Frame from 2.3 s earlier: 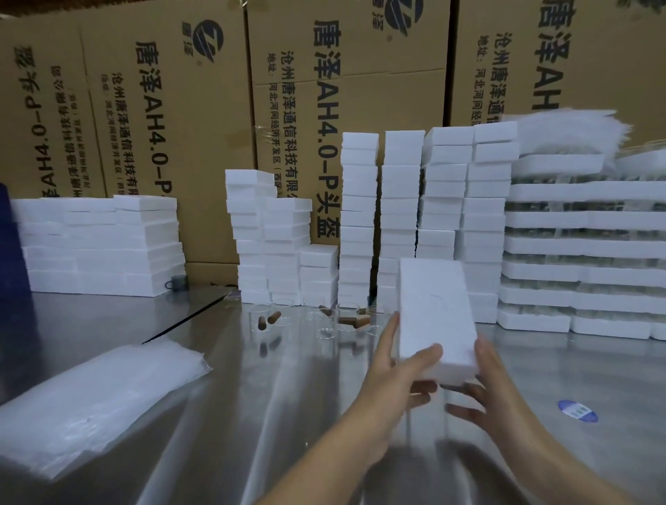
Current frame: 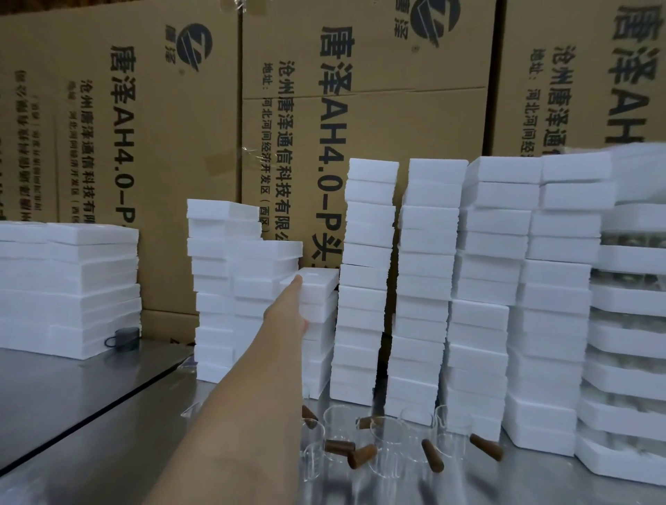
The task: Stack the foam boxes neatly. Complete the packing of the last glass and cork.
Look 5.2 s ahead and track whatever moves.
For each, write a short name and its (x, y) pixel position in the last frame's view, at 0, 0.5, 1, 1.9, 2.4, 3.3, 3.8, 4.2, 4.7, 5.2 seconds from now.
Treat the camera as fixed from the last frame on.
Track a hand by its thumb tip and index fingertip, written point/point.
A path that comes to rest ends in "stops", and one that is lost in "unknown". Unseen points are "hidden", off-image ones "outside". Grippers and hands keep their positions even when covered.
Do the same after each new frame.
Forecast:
white foam tray: (267, 249) (267, 249) (267, 249) hidden hidden hidden outside outside outside outside

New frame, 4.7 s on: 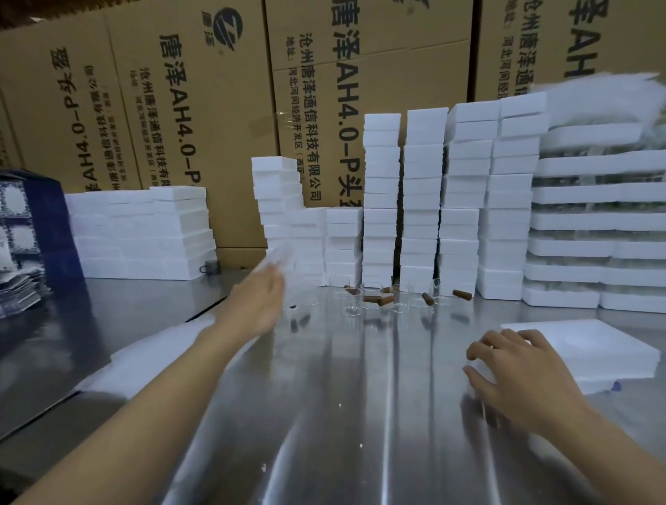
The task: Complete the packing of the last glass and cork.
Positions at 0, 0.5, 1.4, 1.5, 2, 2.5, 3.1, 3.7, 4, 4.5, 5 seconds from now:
white foam tray: (583, 348) (590, 345) (577, 345) (575, 344) (566, 346) (573, 346) (536, 330) (617, 357) (636, 363) stops
bubble wrap sheet: (265, 279) (344, 351) (167, 312) (173, 324) (214, 249) (388, 375) stops
glass cup with wooden handle: (290, 298) (290, 298) (290, 298) (290, 298) (290, 298) (290, 298) (283, 296) (373, 256) (435, 256) (458, 268) (470, 289)
left hand: (282, 265)/(284, 254) (369, 363)/(372, 346) (207, 325)/(208, 338) (201, 343)/(192, 368) (226, 257)/(224, 255) (381, 311)/(384, 331) (290, 298)/(287, 309) (370, 279)/(382, 294) (427, 295)/(442, 309) (450, 312)/(458, 315) (483, 340)/(479, 337)
right hand: (470, 371)/(474, 366) (470, 363)/(474, 361) (470, 369)/(476, 369) (474, 372)/(480, 372) (470, 368)/(474, 367) (481, 375)/(488, 371) (482, 358)/(490, 359) (487, 354)/(492, 355) (468, 338)/(463, 341) (471, 320)/(466, 301) (472, 312)/(454, 317)

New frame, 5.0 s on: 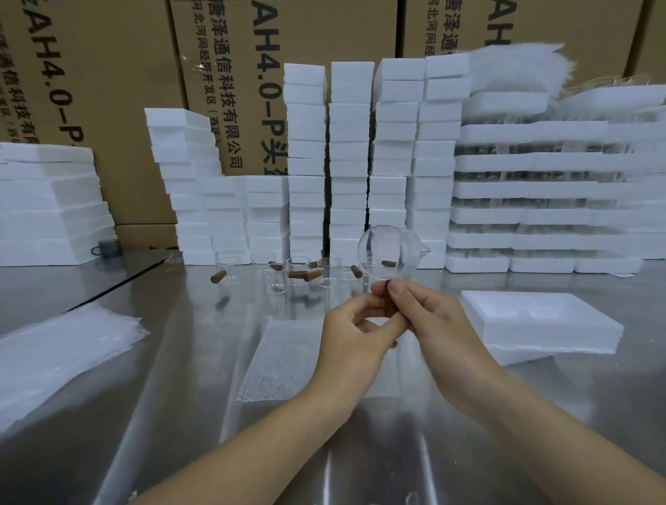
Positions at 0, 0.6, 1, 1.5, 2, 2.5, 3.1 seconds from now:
glass cup with wooden handle: (390, 254) (391, 261) (380, 277) (385, 285) (385, 282) (386, 289) (380, 279)
left hand: (404, 309)/(400, 306) (402, 308)/(407, 298) (390, 295)/(364, 272) (368, 277)/(400, 306) (361, 281)/(389, 302) (372, 275)/(389, 298) (345, 271)/(374, 324)
right hand: (392, 279)/(373, 286) (402, 285)/(390, 298) (404, 289)/(407, 282) (384, 313)/(400, 273) (389, 309)/(406, 261) (382, 313)/(398, 266) (394, 305)/(394, 327)

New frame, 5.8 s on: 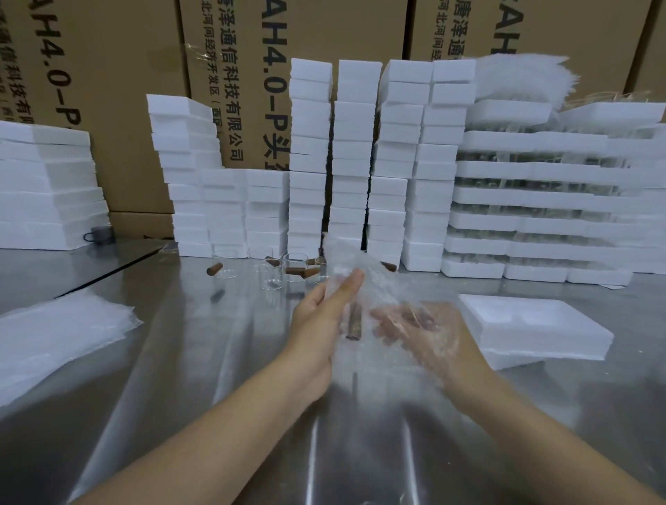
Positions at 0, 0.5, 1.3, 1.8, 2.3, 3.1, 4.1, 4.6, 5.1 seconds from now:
white foam tray: (535, 325) (535, 325) (535, 325) (535, 325) (535, 325) (535, 325) (489, 299) (342, 355) (351, 355)
bubble wrap sheet: (387, 323) (369, 322) (378, 323) (370, 317) (373, 320) (350, 301) (322, 291) (321, 289) (337, 315)
glass cup with wooden handle: (362, 304) (361, 315) (368, 314) (370, 311) (373, 315) (358, 303) (317, 293) (318, 288) (337, 318)
left hand: (370, 274)/(357, 280) (355, 271)/(356, 285) (361, 281)/(369, 302) (360, 290)/(383, 303) (364, 279)/(388, 301) (372, 289)/(372, 286) (325, 274)/(314, 268) (341, 276)/(322, 267) (360, 327)/(344, 297)
right hand: (389, 306)/(381, 319) (346, 358)/(388, 260) (382, 321)/(382, 299) (390, 310)/(383, 283) (382, 319)/(379, 310) (377, 321)/(387, 291) (445, 314)/(438, 284) (406, 352)/(389, 364) (413, 354)/(389, 357)

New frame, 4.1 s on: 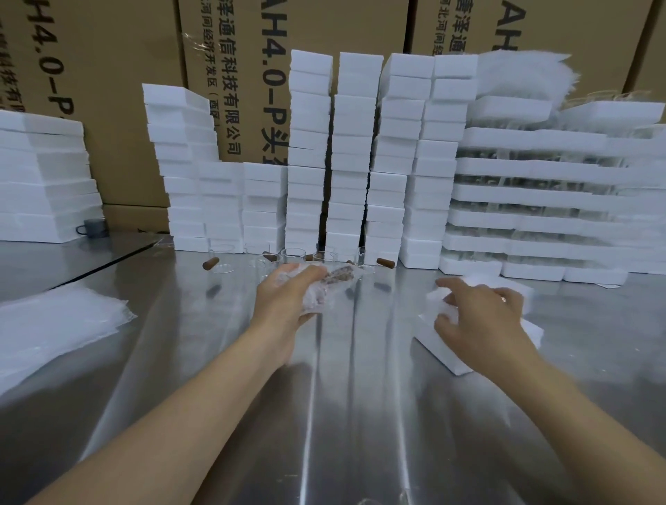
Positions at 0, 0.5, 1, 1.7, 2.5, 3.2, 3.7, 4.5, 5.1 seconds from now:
white foam tray: (489, 296) (340, 350) (350, 350) stops
white foam lid: (453, 352) (453, 352) (453, 352) (453, 352) (453, 352) (454, 280) (377, 271) (355, 301) (355, 311)
bubble wrap sheet: (321, 285) (320, 284) (336, 311) (338, 318) (340, 316) (343, 314) (345, 322) hidden hidden
glass cup with wooden handle: (315, 287) (317, 283) (336, 314) (338, 321) (340, 319) (341, 318) (346, 323) hidden hidden
left hand: (324, 268)/(313, 263) (340, 270)/(321, 262) (359, 322)/(343, 292) (321, 301)/(308, 304) (342, 329)/(339, 292) (352, 301)/(355, 285) (359, 299)/(337, 216) (331, 319)/(315, 263) (321, 337)/(318, 280)
right hand: (445, 310)/(437, 280) (405, 348)/(388, 360) (412, 350)/(388, 353) (377, 355)/(367, 310) (376, 345)/(365, 311) (439, 305)/(420, 287) (440, 265)/(417, 245) (408, 296)/(401, 291) (404, 302)/(400, 287)

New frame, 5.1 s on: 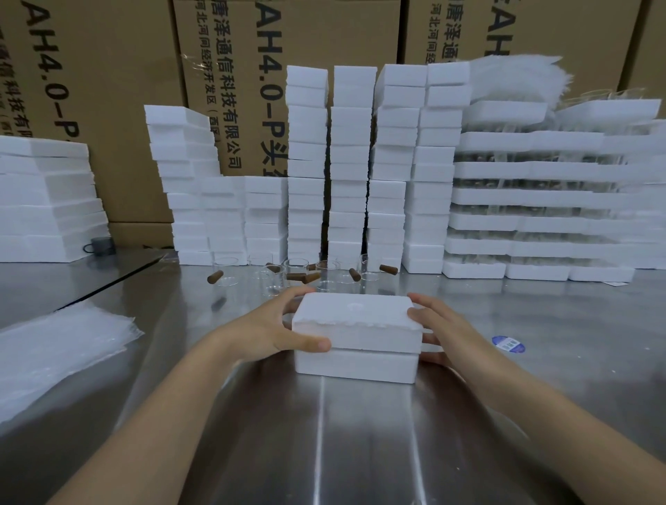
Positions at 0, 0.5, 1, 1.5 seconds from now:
left hand: (326, 348)/(321, 291) (322, 300)/(323, 284) (321, 312)/(321, 289) (312, 298)/(314, 319)
right hand: (407, 309)/(402, 294) (408, 311)/(402, 292) (403, 310)/(395, 294) (408, 312)/(397, 321)

